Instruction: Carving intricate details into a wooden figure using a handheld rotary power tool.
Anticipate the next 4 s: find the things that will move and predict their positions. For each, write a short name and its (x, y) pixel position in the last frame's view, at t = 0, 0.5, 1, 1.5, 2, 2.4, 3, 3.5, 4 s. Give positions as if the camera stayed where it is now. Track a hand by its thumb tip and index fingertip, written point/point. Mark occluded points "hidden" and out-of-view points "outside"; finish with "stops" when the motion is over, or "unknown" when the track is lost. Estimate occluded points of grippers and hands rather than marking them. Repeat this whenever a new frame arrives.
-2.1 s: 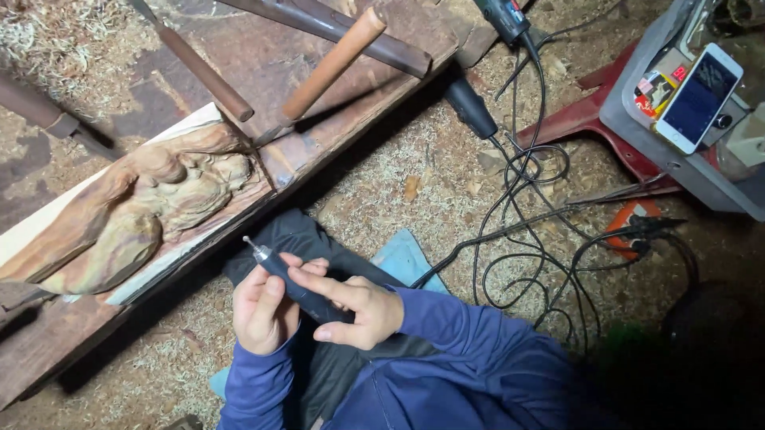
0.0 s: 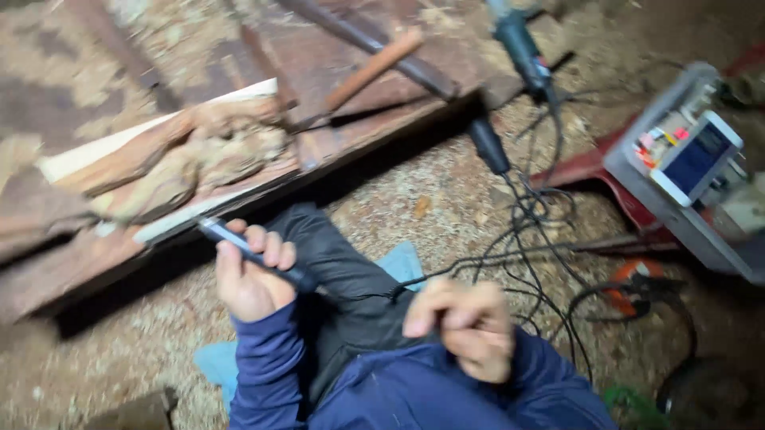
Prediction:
slim black rotary carving tool: (259, 256) (287, 224) (260, 213) (361, 218) (349, 240) (319, 194) (307, 180) (300, 179) (293, 179)
left hand: (233, 244)/(248, 227) (263, 216)/(271, 196) (228, 202)/(248, 179) (331, 203)/(342, 190) (318, 212)/(331, 210) (290, 160)/(298, 150) (281, 147)/(293, 139) (273, 149)/(287, 142) (263, 152)/(277, 142)
right hand: (491, 348)/(489, 331) (405, 344)/(401, 347) (401, 339)/(409, 340) (366, 304)/(357, 286) (327, 257)/(335, 215) (290, 197)/(293, 161) (264, 189)/(262, 152) (263, 190)/(257, 152) (260, 192)/(251, 154)

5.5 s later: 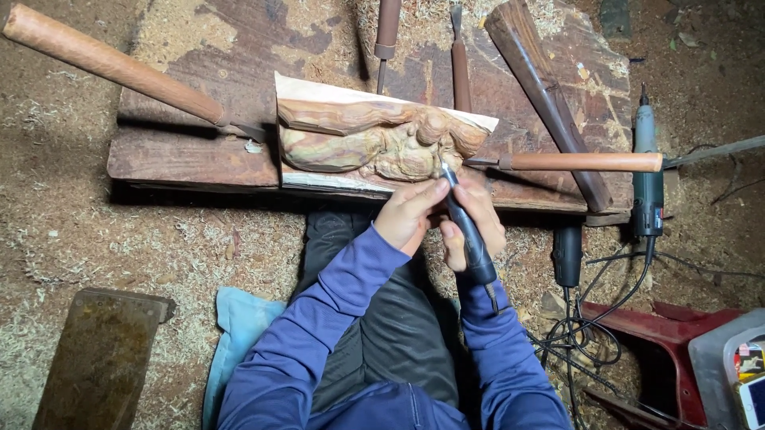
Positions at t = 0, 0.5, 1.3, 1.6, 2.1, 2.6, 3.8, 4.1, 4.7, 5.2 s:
slim black rotary carving tool: (467, 227) (489, 224) (482, 215) (484, 214) stops
left hand: (444, 182)/(458, 182) (472, 178)/(484, 176) (463, 165)/(477, 167) (462, 164)/(476, 165) (464, 164)/(478, 168) (462, 164)/(477, 170) (469, 165)/(481, 167) stops
right hand: (442, 228)/(452, 192) (465, 217)/(480, 187) (460, 199)/(469, 175) (459, 199)/(469, 174) (458, 201)/(467, 177) (458, 198)/(467, 176) (463, 201)/(473, 174) (466, 199)/(479, 173) stops

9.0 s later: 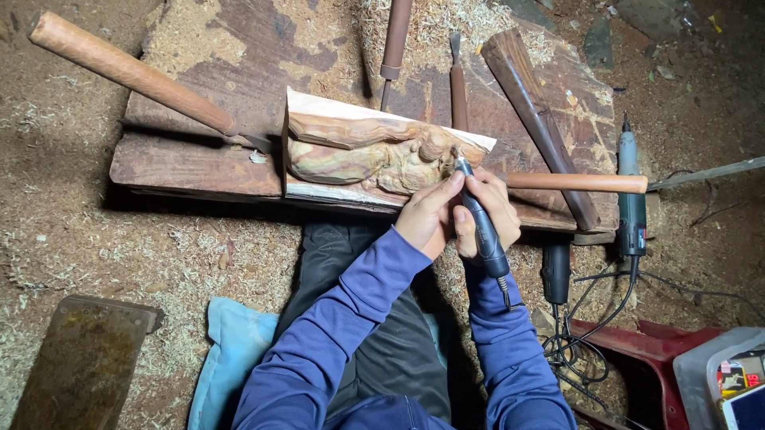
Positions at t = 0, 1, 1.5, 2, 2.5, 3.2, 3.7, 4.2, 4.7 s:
left hand: (463, 174)/(478, 175) (464, 165)/(479, 169) (465, 165)/(479, 167) (468, 165)/(482, 165) stops

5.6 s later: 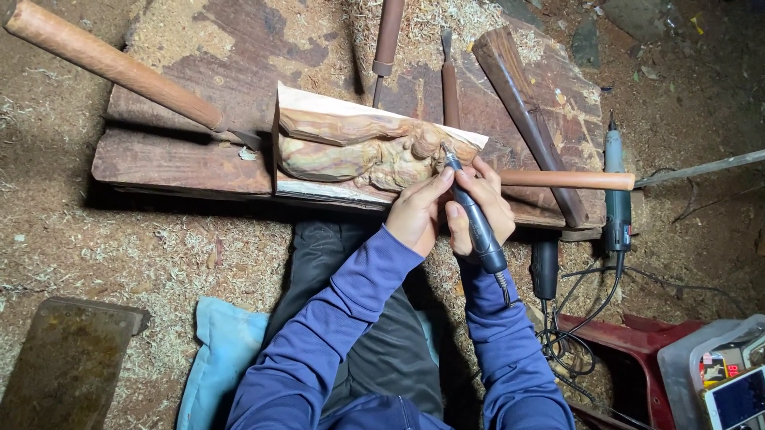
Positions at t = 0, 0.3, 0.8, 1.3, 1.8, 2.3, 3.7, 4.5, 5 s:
left hand: (453, 164)/(469, 169) (455, 163)/(469, 168) (459, 164)/(470, 169) (458, 169)/(469, 172) (453, 172)/(465, 173) (455, 175)/(466, 176) stops
right hand: (448, 204)/(457, 175) (449, 200)/(462, 171) (453, 200)/(465, 172) (456, 206)/(467, 180) (452, 207)/(461, 181) (454, 209)/(464, 183) (462, 207)/(475, 182) (453, 208)/(461, 185) (456, 209)/(464, 184)

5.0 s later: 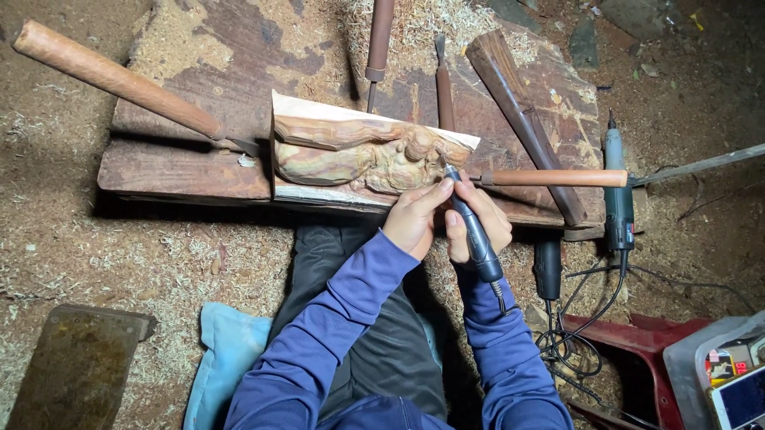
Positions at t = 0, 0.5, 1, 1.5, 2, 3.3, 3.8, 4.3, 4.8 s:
slim black rotary carving tool: (472, 226) (482, 222) (485, 215) (485, 214) (484, 211) (476, 223) (470, 228) stops
left hand: (453, 177)/(464, 181) (463, 178)/(472, 179) (460, 165)/(470, 171) (464, 165)/(470, 174) (463, 162)/(470, 174) (452, 179)/(460, 182) stops
right hand: (449, 209)/(457, 184) (457, 211)/(469, 186) (460, 191)/(467, 171) (466, 189)/(474, 169) (463, 189)/(469, 167) (451, 204)/(459, 181) (445, 209)/(455, 187) stops

